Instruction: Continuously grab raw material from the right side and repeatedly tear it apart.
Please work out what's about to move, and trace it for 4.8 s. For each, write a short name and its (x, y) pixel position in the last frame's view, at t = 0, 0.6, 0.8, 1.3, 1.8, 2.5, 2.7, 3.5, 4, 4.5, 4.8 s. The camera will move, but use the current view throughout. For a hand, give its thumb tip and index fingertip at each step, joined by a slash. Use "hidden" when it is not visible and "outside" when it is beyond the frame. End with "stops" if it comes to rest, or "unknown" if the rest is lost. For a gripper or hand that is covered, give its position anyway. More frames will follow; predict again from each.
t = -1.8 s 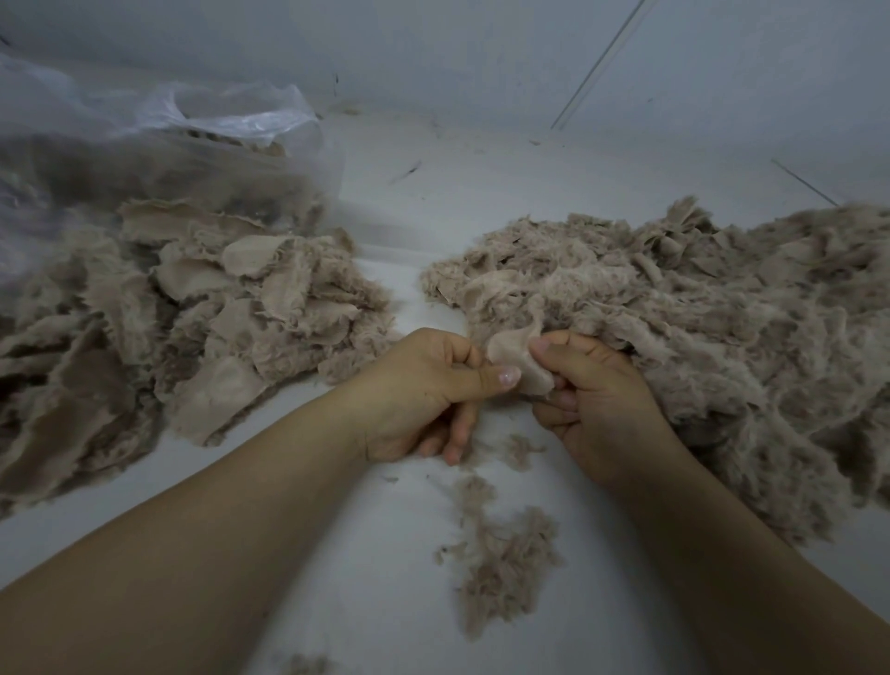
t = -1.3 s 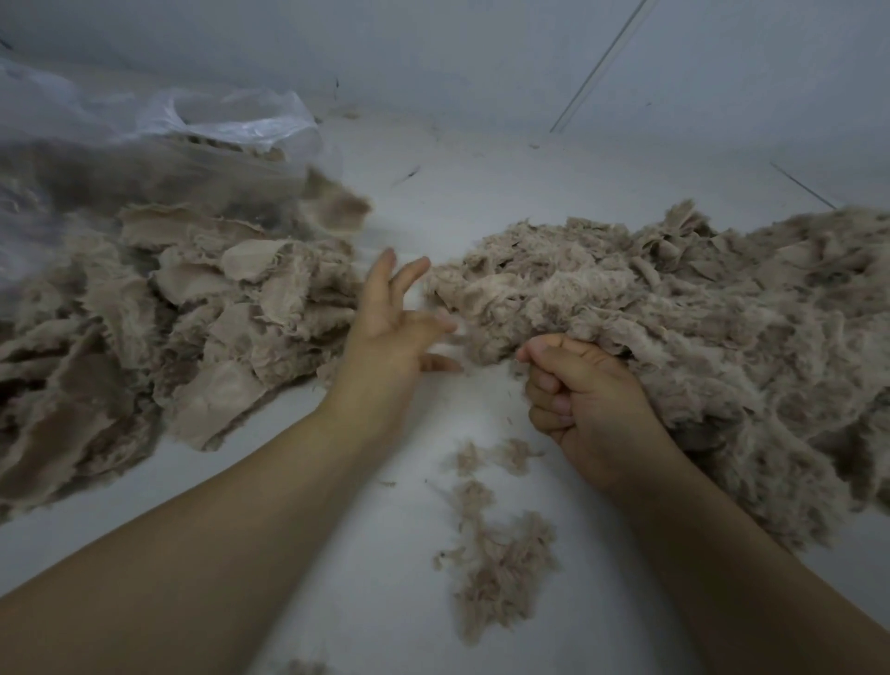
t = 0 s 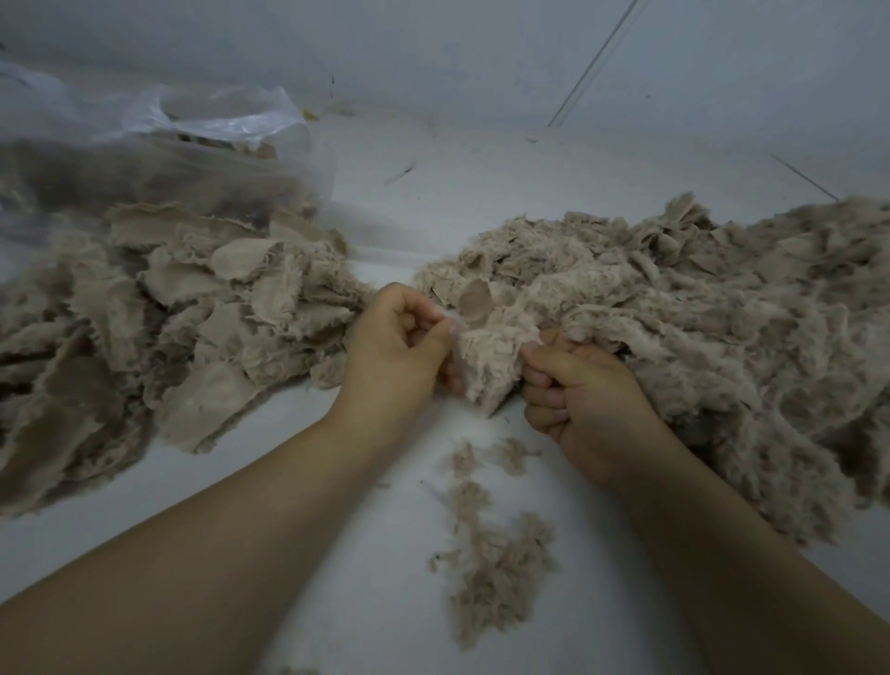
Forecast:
fluffy beige fibre scrap: (494, 359) (495, 348) (511, 342) (500, 347) (499, 340) (484, 341) (486, 339) (511, 353) (508, 353) (510, 345) (489, 327)
left hand: (458, 325)/(440, 325) (458, 353)/(449, 342) (514, 436)/(522, 413) (469, 344)/(469, 370) (479, 351)/(486, 371) (448, 337)/(451, 322) (440, 334)/(444, 319) (529, 390)/(487, 367) (470, 373)/(486, 390) (453, 343)/(465, 347) (459, 340)/(466, 343)
right hand: (519, 346)/(538, 359) (516, 346)/(534, 351) (520, 345)/(534, 350) (519, 345)/(537, 353) (529, 350)/(540, 349) (528, 333)/(544, 358) (535, 335)/(552, 359) (535, 336)/(551, 365) (540, 335)/(553, 360) (542, 327)/(530, 351) (531, 339)/(498, 340)

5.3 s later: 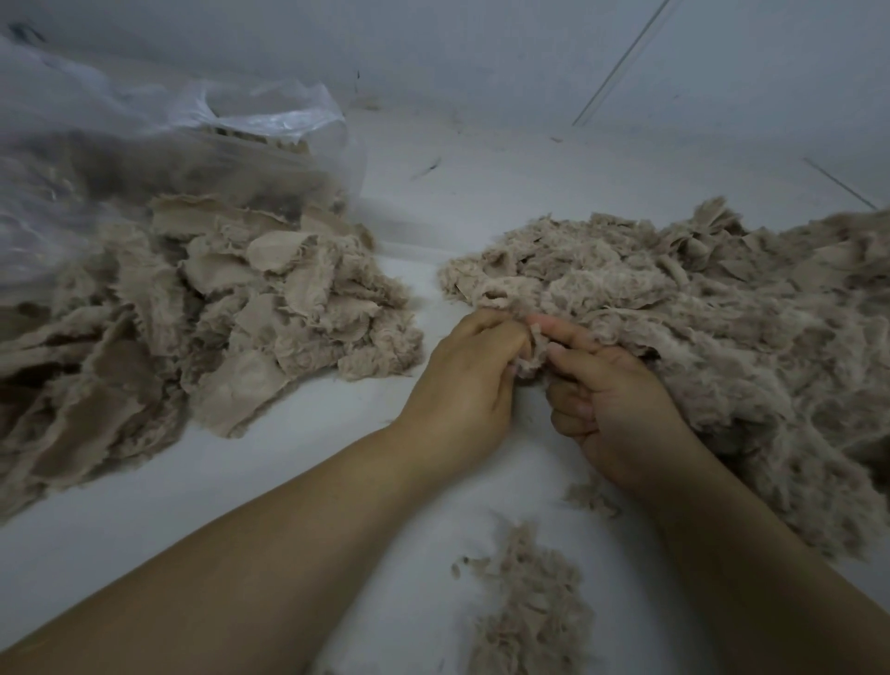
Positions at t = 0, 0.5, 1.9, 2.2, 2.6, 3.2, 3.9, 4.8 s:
fluffy beige fibre scrap: (530, 348) (518, 326) (513, 371) (520, 377) (531, 348) (545, 354) (535, 356) (340, 239)
left hand: (498, 361)/(518, 362) (477, 319)/(491, 319) (504, 301)/(489, 328) (508, 330)/(512, 347) (557, 393)/(516, 383) (545, 401)/(518, 422) (551, 370)/(499, 392) (403, 288)/(393, 293)
right hand: (544, 348)/(524, 319) (553, 351)/(552, 323) (541, 352)/(526, 347) (535, 349)/(520, 354) (551, 337)/(535, 364) (551, 338)/(529, 370) (543, 347)/(524, 363) (542, 345)/(532, 362)

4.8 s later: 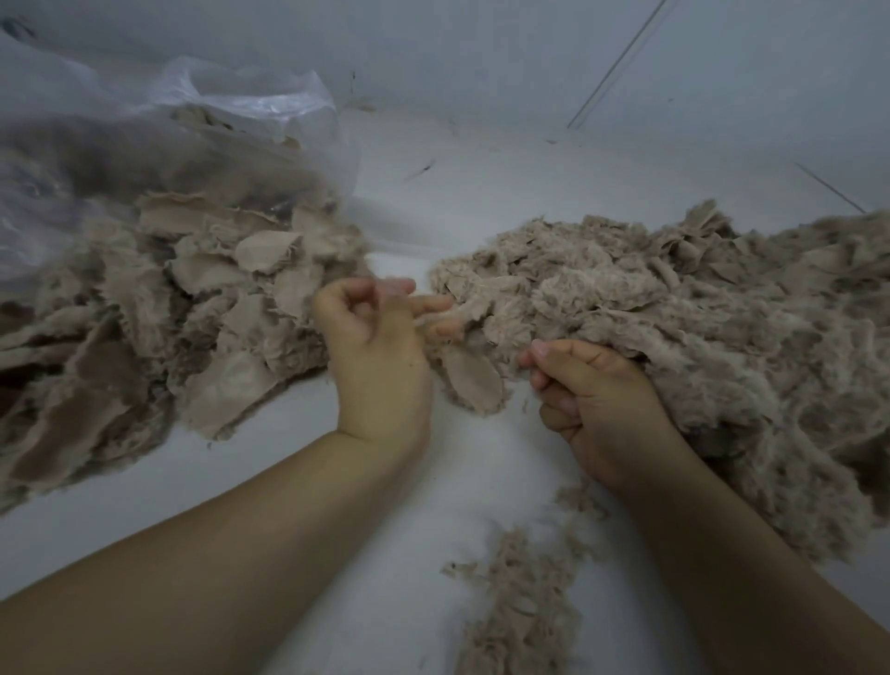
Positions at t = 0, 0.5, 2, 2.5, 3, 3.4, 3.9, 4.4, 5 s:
small oval beige fibre scrap: (473, 377) (505, 357) (508, 376) (448, 320) hidden hidden hidden hidden hidden
broad flat beige fibre scrap: hidden hidden hidden (508, 330) (494, 330) (492, 337) (521, 353) (531, 344) (523, 347)
left hand: (392, 290)/(382, 294) (492, 354)/(489, 359) (505, 347)/(473, 344) (451, 328)/(453, 304) (458, 346)/(471, 329) (476, 332)/(480, 335) (499, 364)/(513, 363) (522, 368)/(493, 391) (505, 367)/(480, 389)
right hand: (532, 347)/(523, 364) (533, 351)/(520, 339) (528, 359)/(530, 342) (532, 355)/(523, 345) (531, 356)/(524, 342) (534, 349)/(522, 350) (526, 349)/(532, 363) (552, 324)/(542, 351) (533, 334)/(538, 365)

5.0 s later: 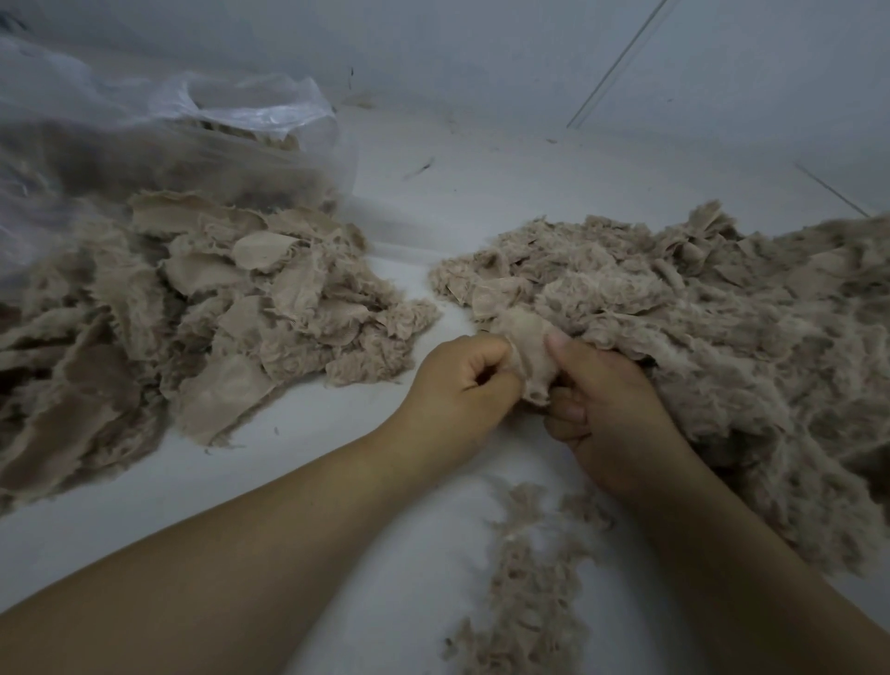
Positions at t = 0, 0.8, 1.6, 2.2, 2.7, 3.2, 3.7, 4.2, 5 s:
broad flat beige fibre scrap: (528, 351) (547, 346) (379, 302) (272, 274) (299, 291) stops
left hand: (510, 371)/(484, 394) (534, 420)/(512, 412) (417, 329)/(415, 336) (363, 338)/(353, 347) (479, 315)/(485, 255) (494, 392)/(504, 321) (516, 417)/(494, 349) (512, 400)/(502, 345) (495, 380)/(506, 354)
right hand: (539, 337)/(543, 370) (540, 352)/(530, 366) (544, 346)/(529, 367) (544, 348)/(531, 366) (541, 350)/(531, 366) (540, 350)/(525, 338) (544, 348)/(530, 344) (544, 349)/(527, 344) (517, 371)/(508, 364)

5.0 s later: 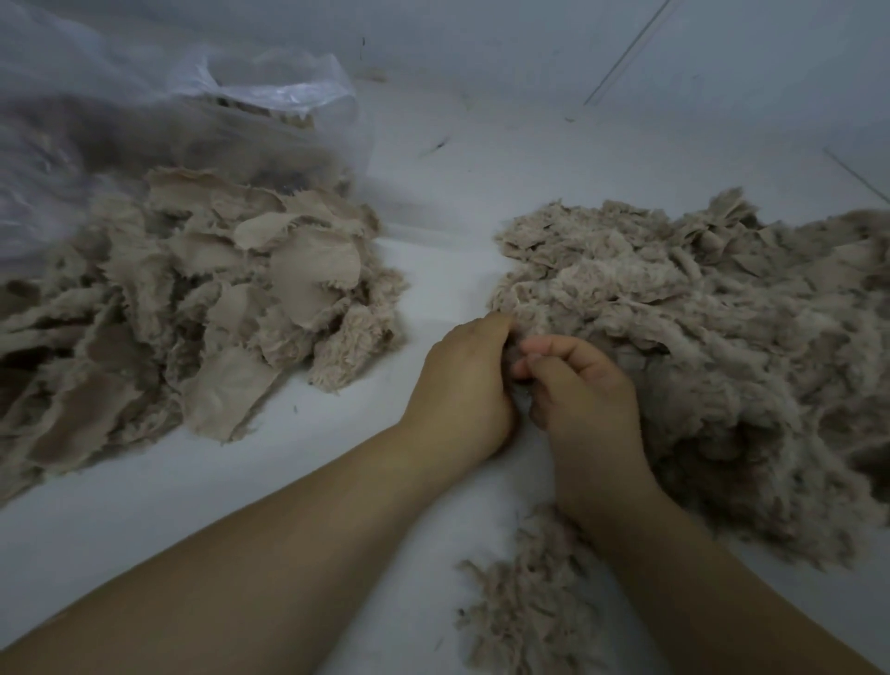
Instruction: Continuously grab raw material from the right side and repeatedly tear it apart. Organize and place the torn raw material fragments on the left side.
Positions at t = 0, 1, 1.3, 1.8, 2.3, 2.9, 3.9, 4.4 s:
small pale fibre scrap: hidden (488, 311) (472, 331) (480, 314) (502, 343) (490, 371) (485, 341) hidden
left hand: (508, 365)/(520, 340) (458, 329)/(465, 313) (443, 340)/(453, 350) (443, 318)/(451, 316) (520, 347)/(487, 336) (503, 320)/(486, 316) (471, 329)/(472, 322) (402, 341)/(408, 331)
right hand: (531, 357)/(523, 350) (529, 340)/(515, 324) (519, 342)/(495, 331) (525, 334)/(497, 329) (512, 343)/(505, 349) (503, 352)/(497, 364) (519, 343)/(501, 349) (521, 340)/(499, 330)

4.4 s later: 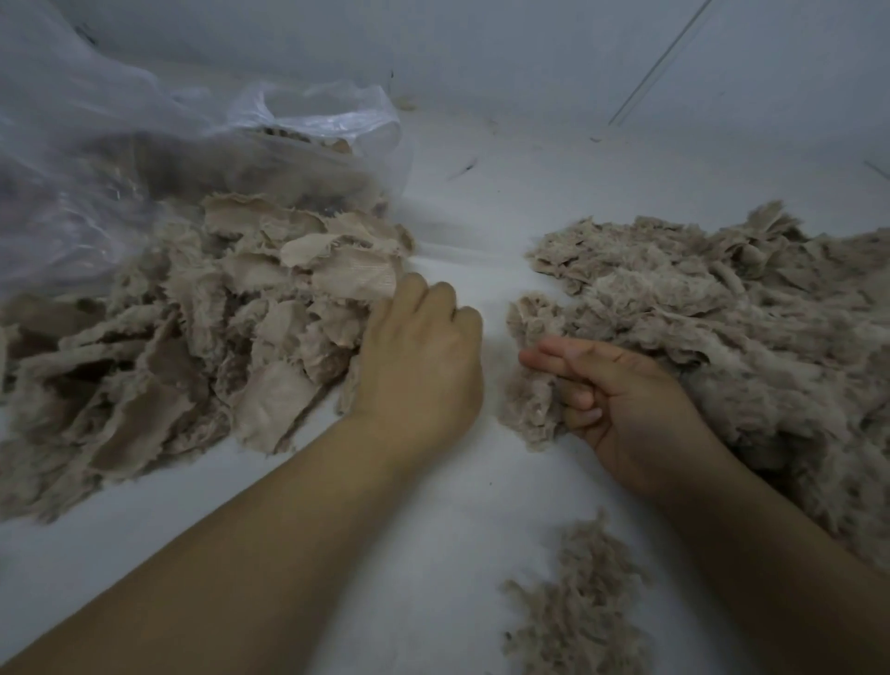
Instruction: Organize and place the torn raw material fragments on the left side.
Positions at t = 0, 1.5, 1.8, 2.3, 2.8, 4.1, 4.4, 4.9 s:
frayed beige fibre patch: (535, 323) (549, 355) (549, 360) (532, 338) (541, 354) (557, 344) (553, 355) (504, 335)
loose beige fibre tuft: hidden hidden hidden hidden hidden (518, 491) (489, 489) (489, 489)
left hand: (439, 356)/(445, 346) (498, 344)/(525, 339) (528, 330)/(527, 337) (546, 345)/(515, 316) (542, 363)/(542, 322) (526, 418)/(507, 438) (543, 342)/(518, 319) (501, 317)/(501, 324)
right hand: (558, 355)/(536, 345) (562, 337)/(544, 346) (551, 353)/(533, 364) (556, 343)/(550, 362) (564, 339)/(551, 362) (586, 334)/(585, 344) (582, 339)/(567, 350) (555, 340)/(538, 355)

